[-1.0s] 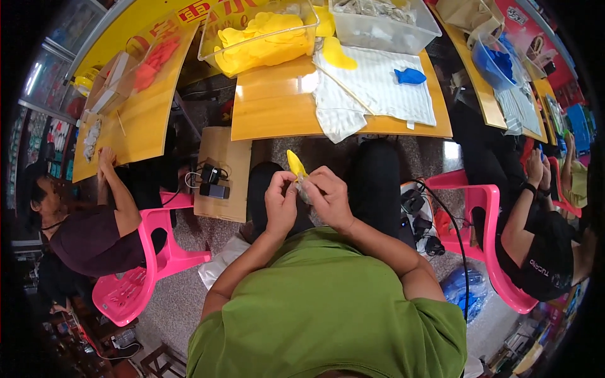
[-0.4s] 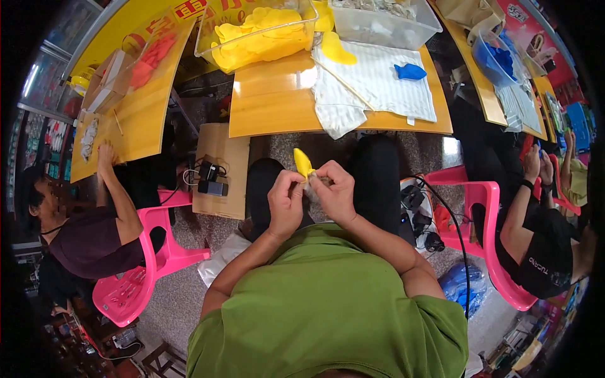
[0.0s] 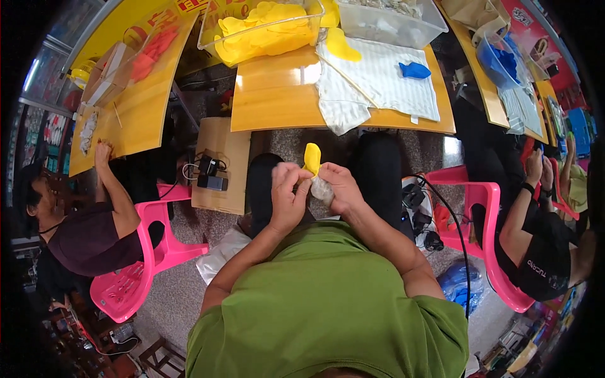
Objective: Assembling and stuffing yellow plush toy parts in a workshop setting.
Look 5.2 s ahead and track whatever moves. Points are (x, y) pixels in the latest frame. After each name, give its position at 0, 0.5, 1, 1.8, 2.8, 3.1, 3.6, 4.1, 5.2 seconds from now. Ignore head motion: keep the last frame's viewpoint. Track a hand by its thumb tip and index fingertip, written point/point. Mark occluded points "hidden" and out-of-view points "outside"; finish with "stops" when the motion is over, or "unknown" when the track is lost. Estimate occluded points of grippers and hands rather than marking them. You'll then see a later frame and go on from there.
yellow plush toy fabric shell: (312, 159) (301, 178) (305, 185) (301, 190) (295, 184) (300, 186) (295, 184) (290, 175) (293, 177)
small clear pouch of grey-brown stuffing: (321, 191) (313, 200) (316, 200) (320, 191) (311, 191) (318, 191) (316, 200) hidden (300, 201)
left hand: (307, 180)/(305, 175) (295, 181)/(294, 174) (305, 198)/(300, 170) (298, 182)/(302, 178) (294, 178)/(302, 179) (306, 186)/(309, 187) (301, 188)/(287, 181) (295, 183)/(296, 189) (300, 192)/(298, 190)
right hand: (319, 168)/(318, 170) (307, 186)/(300, 188) (308, 184)/(305, 185) (308, 185)/(311, 185) (304, 200)/(303, 188) (310, 191)/(309, 188) (309, 190)/(305, 187) (304, 199)/(300, 185) (312, 187)/(310, 183)

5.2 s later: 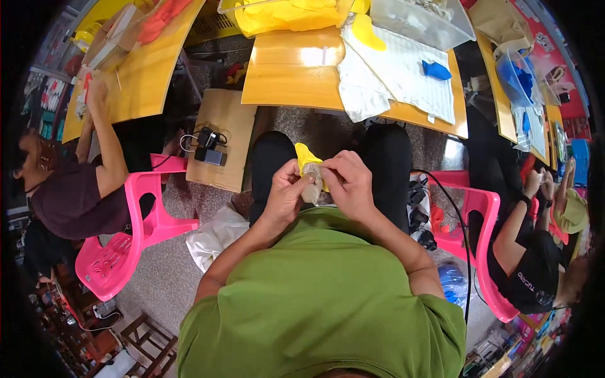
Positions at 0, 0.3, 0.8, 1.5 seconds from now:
left hand: (312, 174)/(309, 172) (312, 179)/(310, 173) (312, 183)/(308, 179) (315, 182)/(307, 186)
right hand: (326, 171)/(325, 167) (324, 171)/(324, 166) (324, 174)/(322, 169) (323, 184)/(327, 185)

